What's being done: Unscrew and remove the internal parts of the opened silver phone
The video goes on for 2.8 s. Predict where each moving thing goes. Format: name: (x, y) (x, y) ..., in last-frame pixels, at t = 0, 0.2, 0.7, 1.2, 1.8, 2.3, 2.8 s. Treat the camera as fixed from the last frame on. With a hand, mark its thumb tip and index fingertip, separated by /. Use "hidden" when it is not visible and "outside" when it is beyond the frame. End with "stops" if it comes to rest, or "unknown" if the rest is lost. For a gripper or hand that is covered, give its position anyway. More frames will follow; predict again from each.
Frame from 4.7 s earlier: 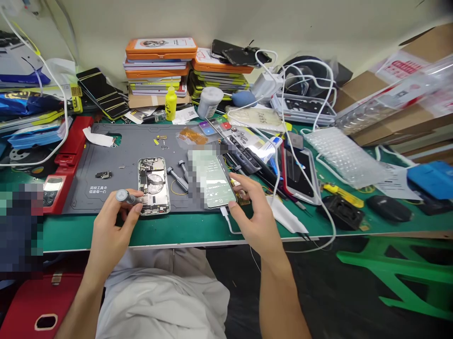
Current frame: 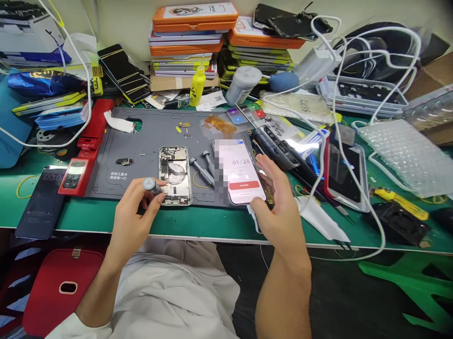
right hand: (252, 195)/(260, 157) (250, 195)/(259, 156) (251, 196)/(260, 157) (254, 190)/(265, 155) (278, 193)/(282, 168) (261, 190)/(269, 158) (267, 195)/(287, 155)

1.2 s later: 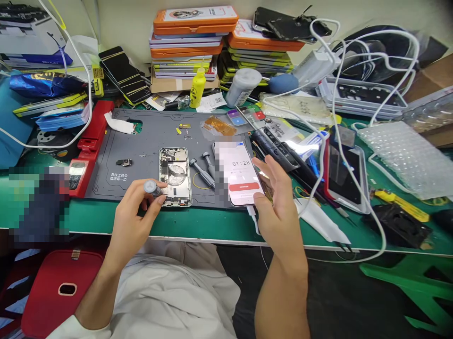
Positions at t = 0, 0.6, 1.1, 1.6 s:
right hand: (255, 192)/(266, 157) (279, 194)/(282, 169) (261, 192)/(270, 159) (267, 197)/(287, 157)

